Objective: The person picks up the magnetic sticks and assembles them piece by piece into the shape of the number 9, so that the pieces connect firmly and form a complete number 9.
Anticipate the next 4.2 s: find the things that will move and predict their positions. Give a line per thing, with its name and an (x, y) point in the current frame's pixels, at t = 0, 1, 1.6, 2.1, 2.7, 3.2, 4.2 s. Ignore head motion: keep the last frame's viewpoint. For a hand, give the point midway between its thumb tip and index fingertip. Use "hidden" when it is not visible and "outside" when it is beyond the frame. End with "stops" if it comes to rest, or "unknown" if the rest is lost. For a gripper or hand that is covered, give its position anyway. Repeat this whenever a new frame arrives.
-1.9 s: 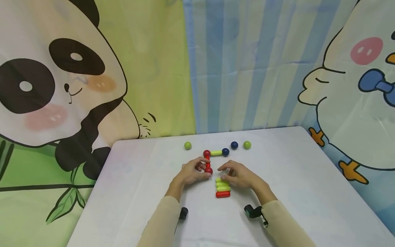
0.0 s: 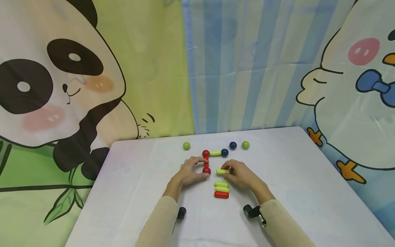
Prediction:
right hand: (221, 174) (215, 171) (216, 170) (219, 171) (219, 171) (225, 158) (226, 155)

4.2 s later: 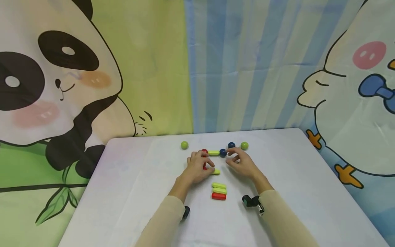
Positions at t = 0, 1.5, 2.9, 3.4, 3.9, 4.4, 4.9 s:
yellow-green magnetic stick: (219, 185) (217, 185) (227, 164) (225, 161) stops
left hand: (213, 169) (213, 154) stops
right hand: (225, 156) (218, 186) (226, 166) (225, 164) stops

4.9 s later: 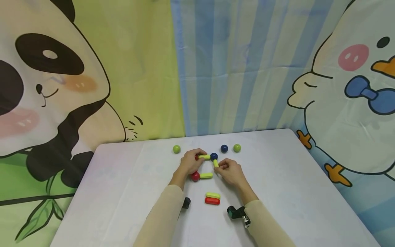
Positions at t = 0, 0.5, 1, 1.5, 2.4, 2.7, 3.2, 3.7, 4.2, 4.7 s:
dark blue magnetic ball: (224, 148) (224, 148) (224, 148) (224, 148) (225, 156) (225, 161) (224, 167) (219, 171) (217, 174) (216, 175)
left hand: (204, 158) (204, 159) (204, 165) (203, 173) (203, 178) stops
right hand: (215, 168) (215, 169) (218, 161) (220, 149) (221, 158) (222, 161) (220, 168) (216, 172) (215, 176) (215, 176)

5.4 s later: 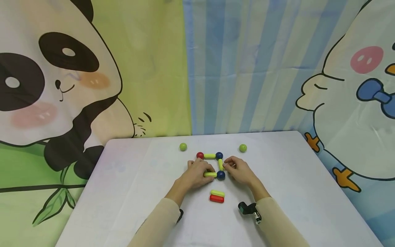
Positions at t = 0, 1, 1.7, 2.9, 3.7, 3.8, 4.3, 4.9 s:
yellow-green magnetic stick: (218, 193) (218, 193) (218, 193) (218, 193) (215, 192) (215, 192) (223, 193) (224, 188)
right hand: (223, 164) (220, 162) (221, 164) (223, 166) (213, 187) (212, 190) (218, 196) (221, 192)

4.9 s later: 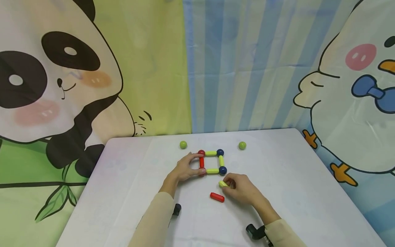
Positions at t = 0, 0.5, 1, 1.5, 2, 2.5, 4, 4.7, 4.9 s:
right hand: (222, 188) (223, 184) (224, 181) (224, 180) (223, 180) (224, 180) (228, 170) (237, 151) (237, 149)

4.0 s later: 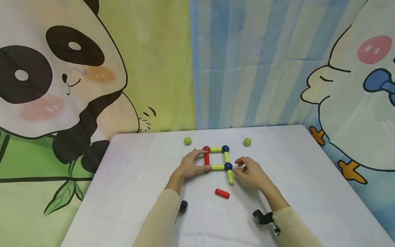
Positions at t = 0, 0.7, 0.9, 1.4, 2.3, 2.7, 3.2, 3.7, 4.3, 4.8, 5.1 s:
green magnetic ball: (248, 142) (248, 142) (248, 142) (246, 143) (246, 152) (247, 159) (249, 166) (249, 171) (244, 179) (240, 184) (238, 185)
right hand: (233, 167) (242, 148) (242, 145) (242, 147) (241, 154) (243, 160) (245, 165) (247, 171) (241, 179) (238, 185) (237, 187)

